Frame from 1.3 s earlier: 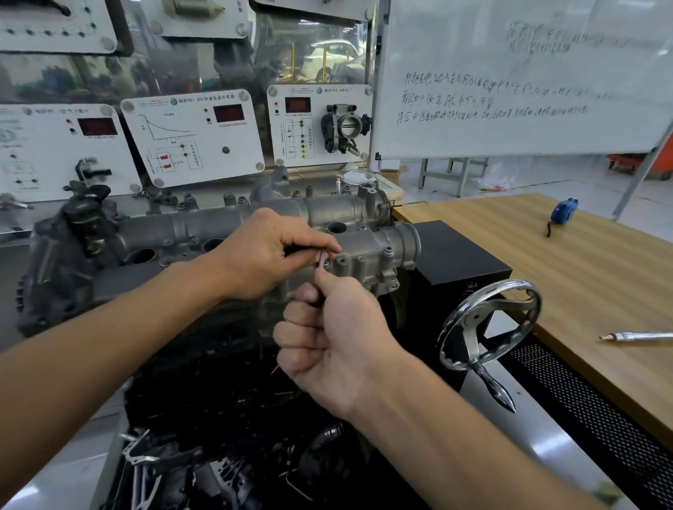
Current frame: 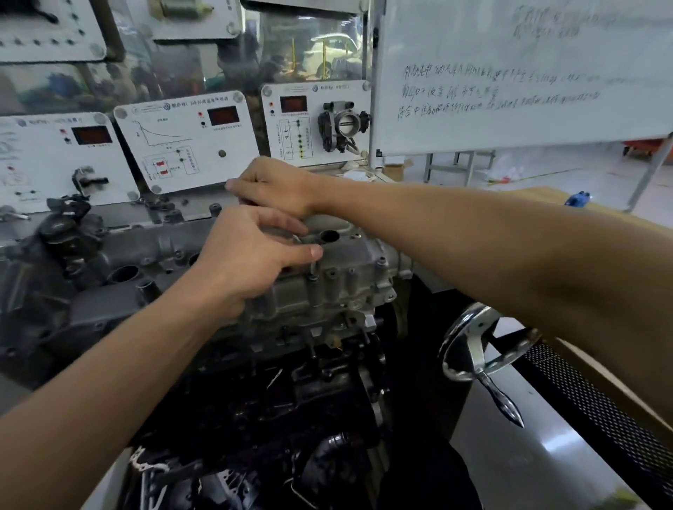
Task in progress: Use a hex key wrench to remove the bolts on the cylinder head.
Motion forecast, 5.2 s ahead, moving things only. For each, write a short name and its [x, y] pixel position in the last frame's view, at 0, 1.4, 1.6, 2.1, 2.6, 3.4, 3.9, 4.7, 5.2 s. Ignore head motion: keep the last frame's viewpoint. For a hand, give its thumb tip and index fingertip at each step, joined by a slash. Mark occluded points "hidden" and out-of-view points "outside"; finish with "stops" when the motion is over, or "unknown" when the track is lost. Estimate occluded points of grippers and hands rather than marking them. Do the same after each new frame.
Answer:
silver L-shaped hex key: [291, 230] [378, 275] [359, 265] [362, 265] [372, 267] [418, 273] [373, 219] [380, 263] [429, 250]
left hand: [326, 250]/[307, 233] [383, 254]/[404, 256] [372, 249]/[390, 250] [371, 250]/[393, 252] [376, 250]/[399, 253] [389, 267]/[415, 257] [391, 262]/[402, 245] [343, 230]/[357, 216] [392, 249]/[398, 244]
right hand: [232, 184]/[263, 208] [355, 278]/[341, 302] [333, 267]/[318, 285] [343, 263]/[325, 294] [360, 263]/[360, 278] [426, 268]/[459, 299] [346, 196]/[353, 200] [336, 310]/[357, 307] [460, 220]/[478, 274]

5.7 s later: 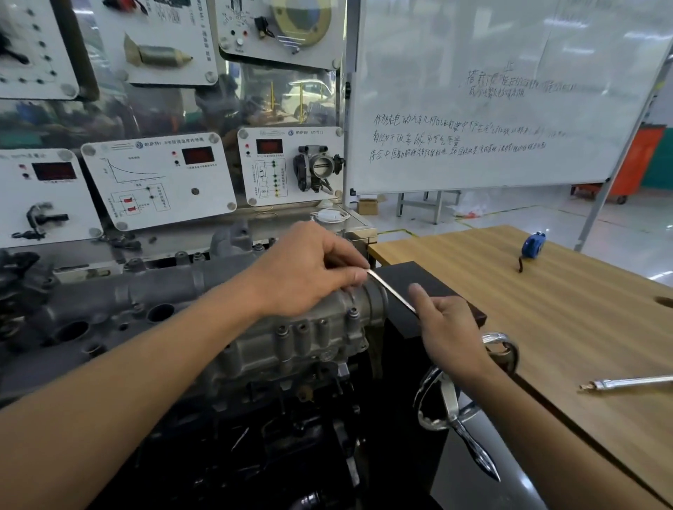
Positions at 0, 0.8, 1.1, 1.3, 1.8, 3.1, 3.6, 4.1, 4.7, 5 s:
silver L-shaped hex key: [393, 292] [302, 232] [297, 228] [299, 227] [289, 230] [299, 231] [352, 232] [308, 209] [305, 194] [276, 218]
left hand: [363, 275]/[370, 269] [310, 225]/[325, 224] [311, 229]/[324, 225] [312, 229]/[325, 227] [314, 230]/[323, 226] [320, 218]/[323, 230] [319, 220]/[320, 227] [317, 223]/[309, 231] [290, 198]/[298, 180] [256, 219]/[268, 216]
right hand: [412, 279]/[427, 327] [258, 260]/[268, 258] [249, 246]/[250, 244] [253, 244]/[254, 247] [252, 258]/[248, 253] [250, 250]/[270, 266] [378, 239]/[371, 236] [307, 193]/[301, 192] [314, 198]/[318, 200] [281, 223]/[285, 230]

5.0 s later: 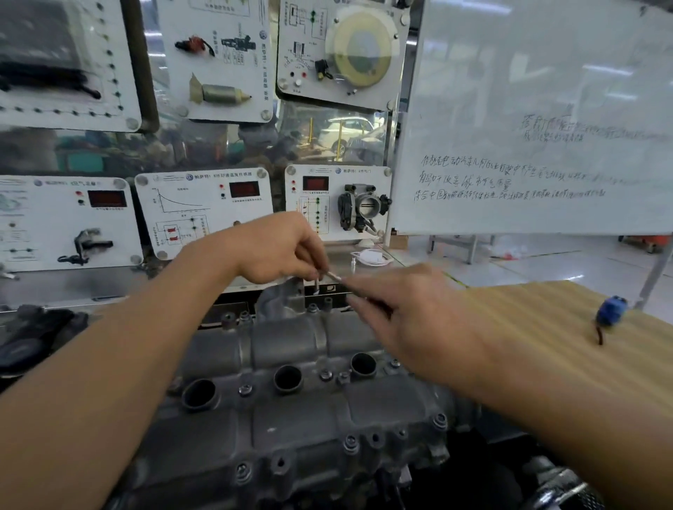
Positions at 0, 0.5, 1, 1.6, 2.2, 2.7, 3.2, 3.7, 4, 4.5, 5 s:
silver L-shaped hex key: [341, 281] [293, 304] [290, 306] [286, 311] [293, 307] [294, 310] [294, 314] [295, 320] [296, 322] [299, 328] [305, 326]
left hand: [314, 277]/[328, 275] [310, 294]/[331, 298] [309, 292]/[333, 293] [328, 283]/[323, 297] [327, 279]/[324, 305] [326, 278]/[322, 307] [326, 279]/[322, 307] [327, 283]/[323, 312] stops
right hand: [353, 294]/[355, 301] [236, 327]/[255, 341] [230, 341]/[244, 345] [231, 343]/[249, 353] [235, 341]/[246, 348] [240, 349]/[256, 360] [250, 349]/[273, 373] [253, 363]/[277, 381] [255, 367]/[282, 384] [259, 380]/[284, 398] [276, 386]/[307, 399]

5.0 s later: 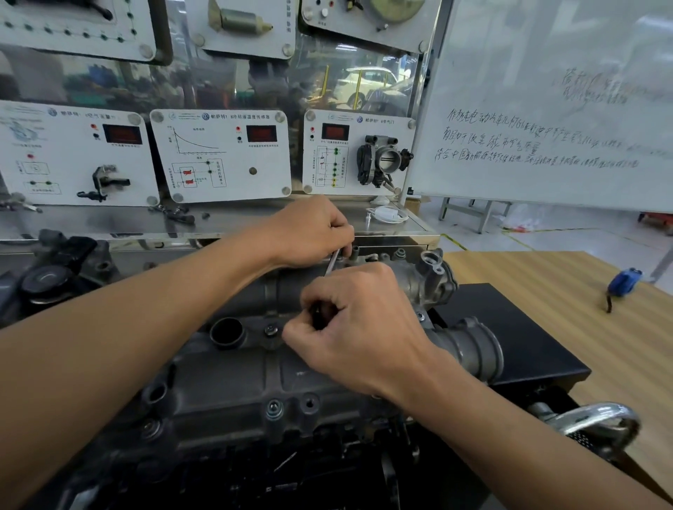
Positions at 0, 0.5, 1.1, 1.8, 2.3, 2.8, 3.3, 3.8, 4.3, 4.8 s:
silver L-shaped hex key: [331, 264] [381, 259] [383, 237] [327, 225] [334, 223] [266, 234] hidden hidden hidden hidden
left hand: [352, 229]/[349, 255] [359, 223]/[351, 256] [356, 235]/[355, 242] [343, 241]/[337, 225] [339, 224]/[337, 223] [315, 195]/[317, 212] [270, 237]/[270, 247] [277, 259]/[274, 254] [224, 418]/[254, 368] outside
right hand: [305, 313]/[335, 327] [419, 287]/[398, 287] [410, 238]/[407, 231] [329, 207]/[311, 212] [303, 193]/[296, 201] [307, 186]/[291, 202] [299, 193]/[290, 206] [275, 210]/[273, 232] [233, 378]/[231, 396] outside

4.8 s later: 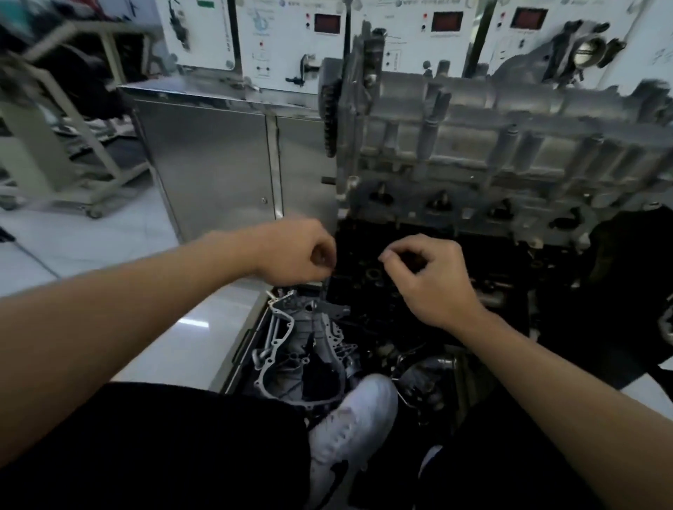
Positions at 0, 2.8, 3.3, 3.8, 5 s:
silver L-shaped hex key: hidden hidden hidden [308, 265] outside

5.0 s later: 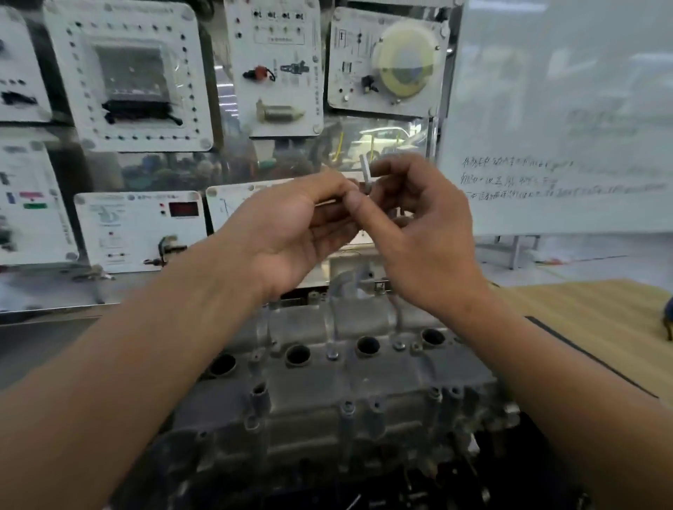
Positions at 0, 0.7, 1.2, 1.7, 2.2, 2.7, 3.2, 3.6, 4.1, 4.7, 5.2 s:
silver L-shaped hex key: [366, 174] [384, 311] [381, 295] [384, 308] [372, 306] [389, 317] [362, 302] [366, 301] [368, 300] [369, 298] hidden
left hand: [354, 194]/[359, 192] [313, 283]/[326, 275] [313, 293]/[323, 292] [317, 285]/[333, 284] [302, 292]/[325, 292] [309, 288]/[332, 285] [347, 290]/[347, 292] [350, 290]/[344, 291] [353, 286]/[344, 293] [356, 284]/[341, 290] [339, 283]/[339, 290]
right hand: [351, 195]/[364, 180] [332, 285]/[355, 296] [321, 276]/[341, 280] [332, 275]/[339, 276] [320, 277]/[325, 279] [334, 283]/[340, 290] [365, 315]/[395, 320] [369, 306]/[402, 320] [373, 304]/[406, 316] [377, 297]/[407, 315] [326, 271]/[342, 280]

